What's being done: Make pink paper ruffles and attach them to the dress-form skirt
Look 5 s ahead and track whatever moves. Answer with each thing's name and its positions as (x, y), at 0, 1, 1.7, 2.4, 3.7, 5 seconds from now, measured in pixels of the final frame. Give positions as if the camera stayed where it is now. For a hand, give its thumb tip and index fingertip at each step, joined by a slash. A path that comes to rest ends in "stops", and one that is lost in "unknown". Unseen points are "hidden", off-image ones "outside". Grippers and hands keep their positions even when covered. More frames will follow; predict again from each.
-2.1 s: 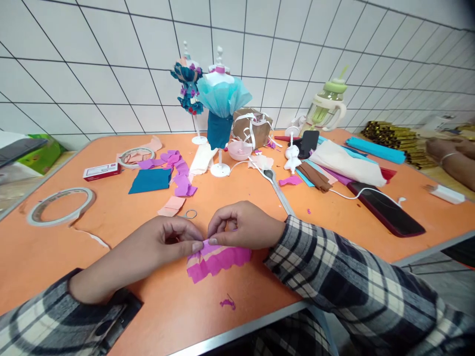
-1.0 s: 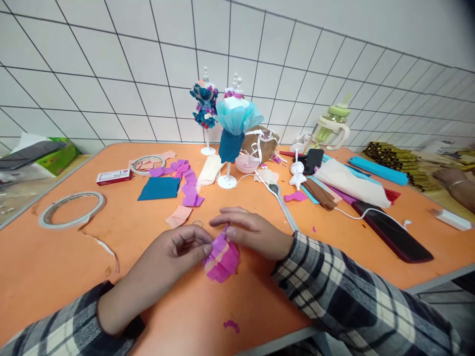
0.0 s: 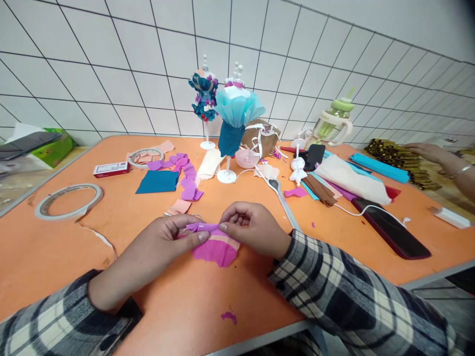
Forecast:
pink and peach paper ruffle: (215, 243) (206, 249) (208, 245) (208, 243) (206, 245) (214, 247)
left hand: (215, 233)/(211, 235) (212, 230)/(209, 234) (208, 225)/(207, 231) (207, 229)/(207, 233) (209, 229)/(208, 234) (214, 232)/(214, 225)
right hand: (217, 228)/(220, 227) (210, 233)/(211, 232) (207, 237)/(211, 234) (207, 238)/(214, 229) (203, 239)/(211, 233) (214, 235)/(216, 233)

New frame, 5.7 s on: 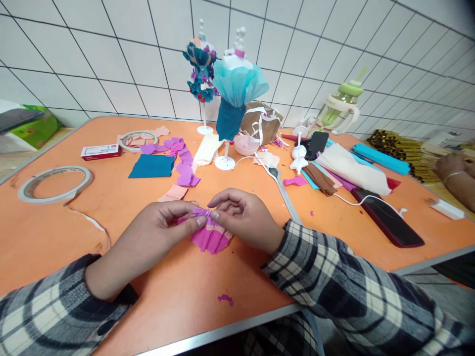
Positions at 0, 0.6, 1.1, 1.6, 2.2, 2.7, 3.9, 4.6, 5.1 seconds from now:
pink and peach paper ruffle: (210, 232) (211, 232) (194, 205) (203, 209) (201, 211) (204, 217) (216, 229) (215, 214) (218, 219)
left hand: (211, 218)/(208, 226) (207, 216)/(206, 220) (191, 189)/(192, 191) (199, 194)/(198, 195) (188, 199)/(198, 191) (201, 206)/(198, 213) (210, 219)/(207, 224) (216, 224)/(211, 205) (207, 223)/(208, 222)
right hand: (207, 216)/(207, 212) (208, 219)/(212, 216) (219, 188)/(215, 200) (197, 217)/(211, 200) (203, 214)/(218, 192) (238, 185)/(238, 172) (211, 219)/(205, 222) (217, 214)/(212, 216) (212, 219)/(211, 220)

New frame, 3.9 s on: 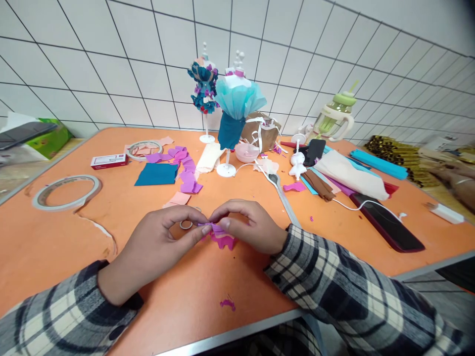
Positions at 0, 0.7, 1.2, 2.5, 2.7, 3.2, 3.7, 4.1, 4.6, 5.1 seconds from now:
pink and peach paper ruffle: (219, 234) (218, 220) (220, 225) (217, 232) (220, 229) (219, 228) (216, 230) (213, 230) (215, 226) (220, 230)
left hand: (213, 225)/(211, 229) (219, 230)/(214, 212) (210, 229)/(212, 228) (213, 224)/(209, 225) (215, 227)/(212, 225) (212, 223)/(212, 224) (218, 227)/(210, 235) (218, 230)/(213, 239) (219, 231)/(217, 231) (214, 229)/(207, 244)
right hand: (214, 225)/(209, 227) (219, 220)/(215, 222) (215, 225)/(214, 226) (216, 222)/(214, 221) (217, 222)/(213, 220) (216, 222)/(213, 221) (214, 214)/(215, 213) (215, 222)/(204, 218) (215, 214)/(217, 215) (215, 212)/(221, 213)

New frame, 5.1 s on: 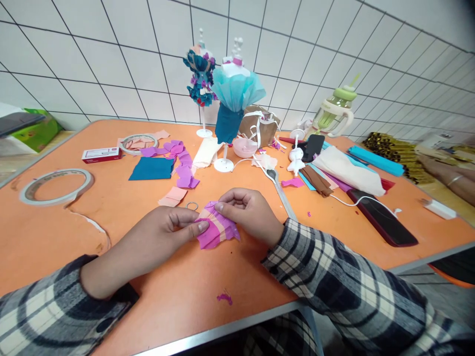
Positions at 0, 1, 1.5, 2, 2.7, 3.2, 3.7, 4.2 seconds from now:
pink and peach paper ruffle: (217, 225) (217, 236) (216, 232) (203, 228) (205, 236) (210, 239) (207, 240) (203, 223)
left hand: (211, 225)/(203, 240) (208, 235)/(216, 238) (207, 226)/(206, 212) (210, 212)/(202, 222) (206, 219)/(208, 226) (210, 220)/(210, 227) (209, 222)/(208, 229) (203, 207)/(201, 213)
right hand: (211, 207)/(217, 209) (222, 210)/(222, 212) (229, 213)/(229, 210) (213, 206)/(212, 204) (208, 228)/(213, 227) (212, 229)/(215, 228) (209, 225)/(211, 228) (208, 220)/(210, 219)

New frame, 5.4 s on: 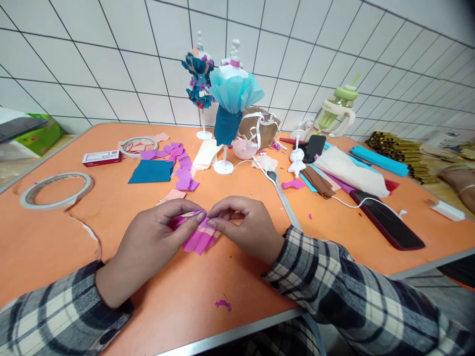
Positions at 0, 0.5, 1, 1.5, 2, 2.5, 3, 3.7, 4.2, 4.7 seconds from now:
pink and peach paper ruffle: (200, 233) (201, 234) (203, 239) (206, 238) (203, 234) (209, 214) (209, 218) (200, 231) (207, 233) (207, 230)
left hand: (202, 215)/(202, 217) (206, 220)/(208, 223) (210, 229)/(213, 231) (208, 226)/(209, 225) (209, 226)/(209, 205) (208, 223)/(207, 221) (206, 220)/(206, 203) (203, 217)/(201, 222) (204, 224)/(209, 215) (203, 217)/(199, 223)
right hand: (205, 222)/(204, 218) (209, 224)/(214, 219) (208, 228)/(213, 224) (207, 221)/(211, 218) (207, 224)/(212, 224) (219, 201)/(225, 206) (213, 210)/(218, 213) (206, 220)/(204, 216) (211, 223)/(208, 221) (206, 222)/(206, 220)

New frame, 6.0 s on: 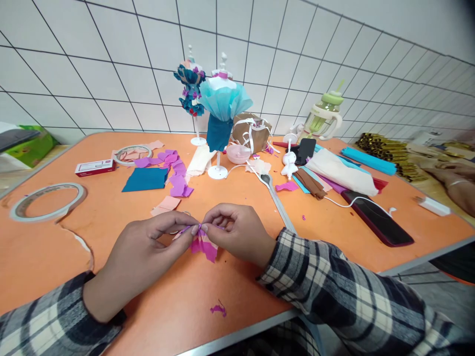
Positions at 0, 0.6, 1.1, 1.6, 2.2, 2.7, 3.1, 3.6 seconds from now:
pink and peach paper ruffle: (203, 241) (206, 238) (195, 242) (187, 228) (195, 234) (199, 245) (204, 238) (207, 235)
left hand: (196, 229)/(197, 228) (199, 238)/(204, 229) (191, 225)/(193, 226) (189, 210)/(186, 213) (188, 216)/(199, 208) (202, 224)/(198, 235) (204, 226)/(199, 217) (202, 228)/(200, 220)
right hand: (201, 228)/(201, 228) (203, 230)/(202, 230) (198, 229)/(199, 221) (186, 253)/(202, 235) (197, 236)/(208, 221) (198, 233)/(203, 223) (206, 229)/(209, 228) (205, 228)/(208, 226)

